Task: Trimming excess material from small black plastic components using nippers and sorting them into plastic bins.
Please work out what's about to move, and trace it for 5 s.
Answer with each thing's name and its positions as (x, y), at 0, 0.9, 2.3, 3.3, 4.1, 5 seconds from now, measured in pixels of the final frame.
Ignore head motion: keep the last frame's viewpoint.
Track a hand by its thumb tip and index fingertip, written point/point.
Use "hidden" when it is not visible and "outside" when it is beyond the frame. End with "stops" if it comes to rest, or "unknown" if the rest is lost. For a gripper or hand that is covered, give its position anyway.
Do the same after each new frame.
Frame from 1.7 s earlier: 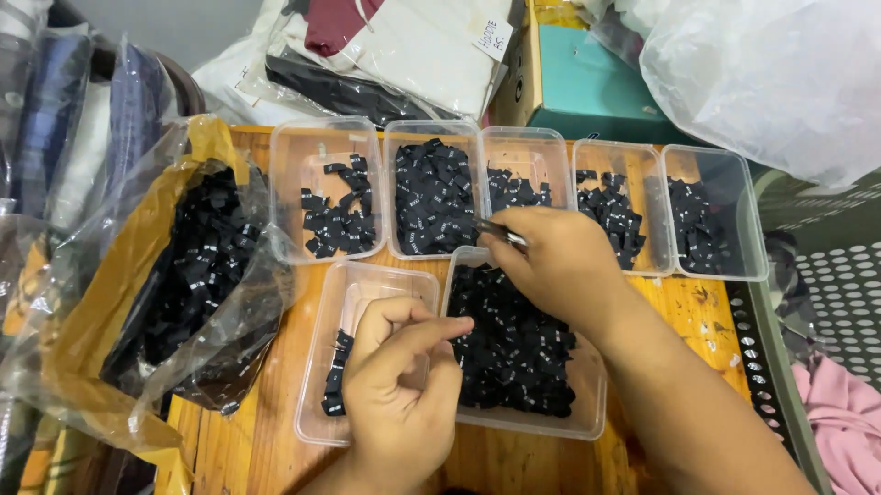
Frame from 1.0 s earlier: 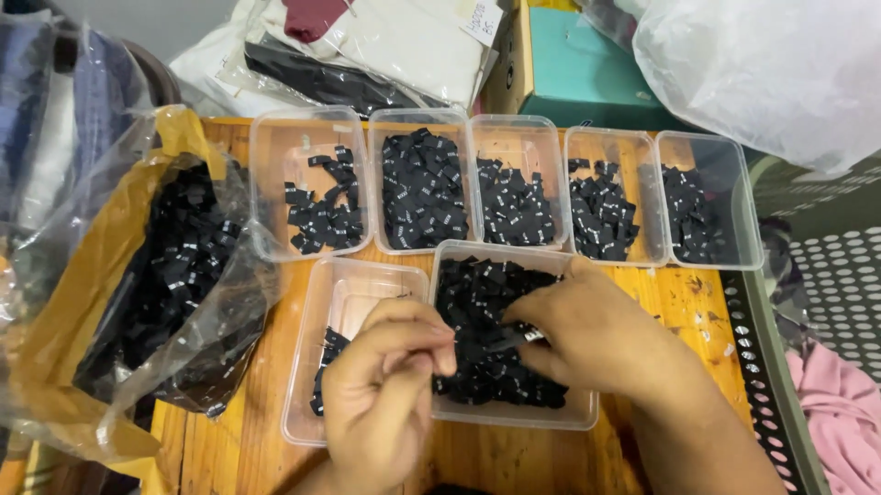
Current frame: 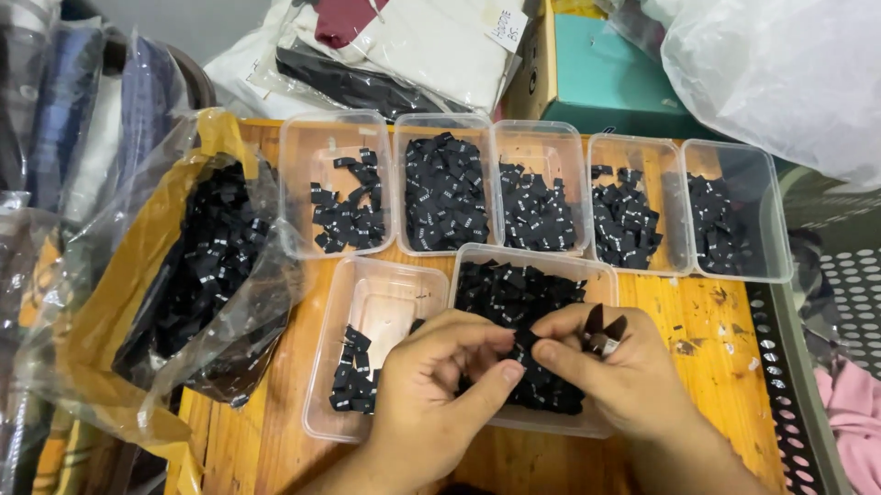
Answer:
black thread nippers: (602, 337) (596, 345) (588, 345) (581, 352) (588, 347) (520, 361)
small black fabric label: (524, 338) (512, 343) (507, 344) (515, 364) (513, 353) (494, 351)
left hand: (516, 365)/(514, 341) (501, 351)/(491, 337) (496, 356)/(500, 334) (509, 374)/(506, 371) (516, 369)/(509, 350) (486, 355)/(485, 348)
right hand: (539, 349)/(534, 339) (530, 348)/(528, 346) (530, 347)/(521, 345) (529, 364)/(530, 364) (524, 358)/(523, 357) (528, 383)/(511, 380)

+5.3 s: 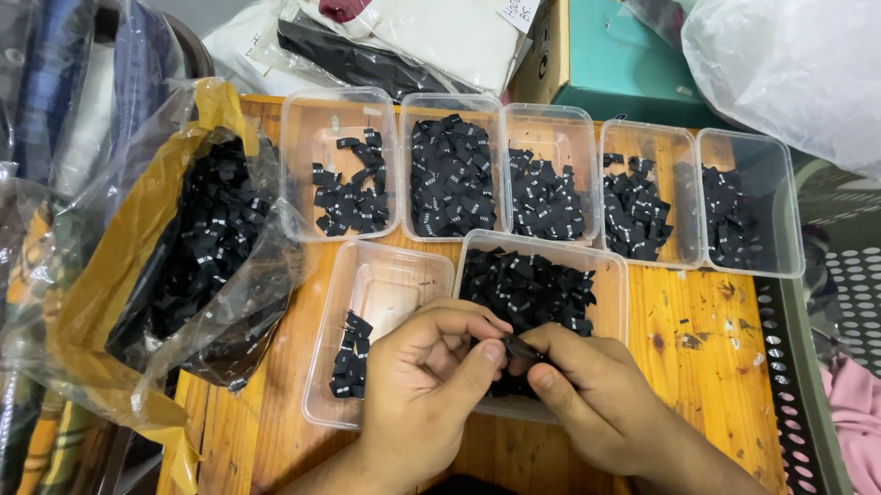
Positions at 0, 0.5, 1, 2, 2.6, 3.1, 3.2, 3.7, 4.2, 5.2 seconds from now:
black thread nippers: (529, 352) (527, 353) (527, 354) (529, 356) (528, 356) (525, 355) (527, 354) (587, 337) (592, 306) (589, 332)
small black fabric label: (505, 341) (504, 342) (503, 343) (505, 347) (505, 347) (504, 347) (508, 346) (520, 338) (511, 351) (528, 348)
left hand: (496, 343)/(497, 340) (496, 345)/(497, 342) (497, 345)/(495, 346) (499, 347)/(497, 348) (498, 348)/(499, 349) (499, 348)/(498, 349) (499, 348)/(498, 349) (512, 348)/(512, 331) (536, 376)/(531, 334) (521, 352)/(519, 350)
right hand: (533, 371)/(515, 372) (530, 371)/(517, 373) (530, 373)/(519, 370) (532, 372)/(517, 370) (533, 374)/(522, 377) (528, 373)/(519, 377) (533, 370)/(522, 376) (548, 348)/(538, 335) (551, 320)/(557, 334) (546, 345)/(549, 348)

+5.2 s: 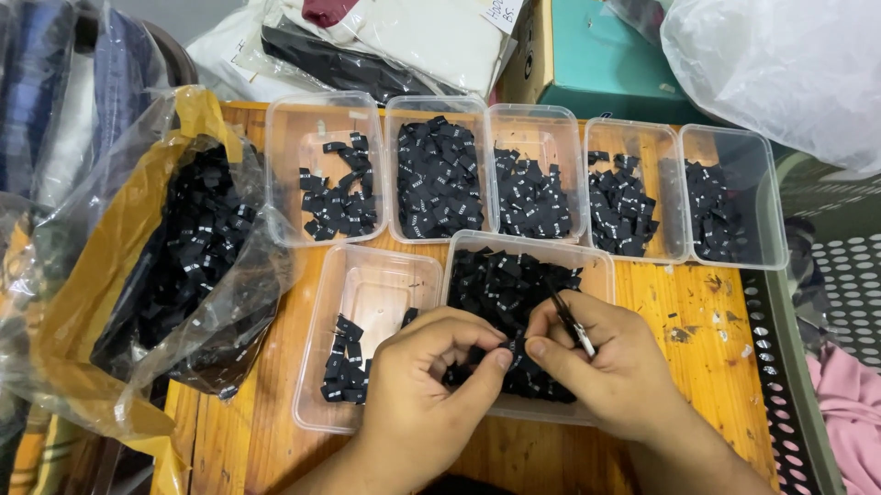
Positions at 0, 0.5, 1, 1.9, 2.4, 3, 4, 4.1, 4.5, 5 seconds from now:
black thread nippers: (574, 329) (584, 317) (575, 342) (566, 341) (566, 325) (505, 338) (509, 356) stops
small black fabric label: (513, 346) (498, 342) (510, 353) (504, 356) (504, 336) (471, 324) (480, 337) stops
left hand: (505, 351)/(503, 348) (500, 350)/(498, 334) (501, 361)/(498, 360) (503, 363)/(500, 363) (498, 347)/(497, 334) (464, 330)/(466, 323) (470, 341)/(474, 337) stops
right hand: (532, 343)/(535, 345) (538, 330)/(544, 341) (521, 358)/(521, 348) (514, 361)/(519, 354) (511, 343)/(518, 353) (515, 363)/(490, 349) (505, 379)/(489, 359) stops

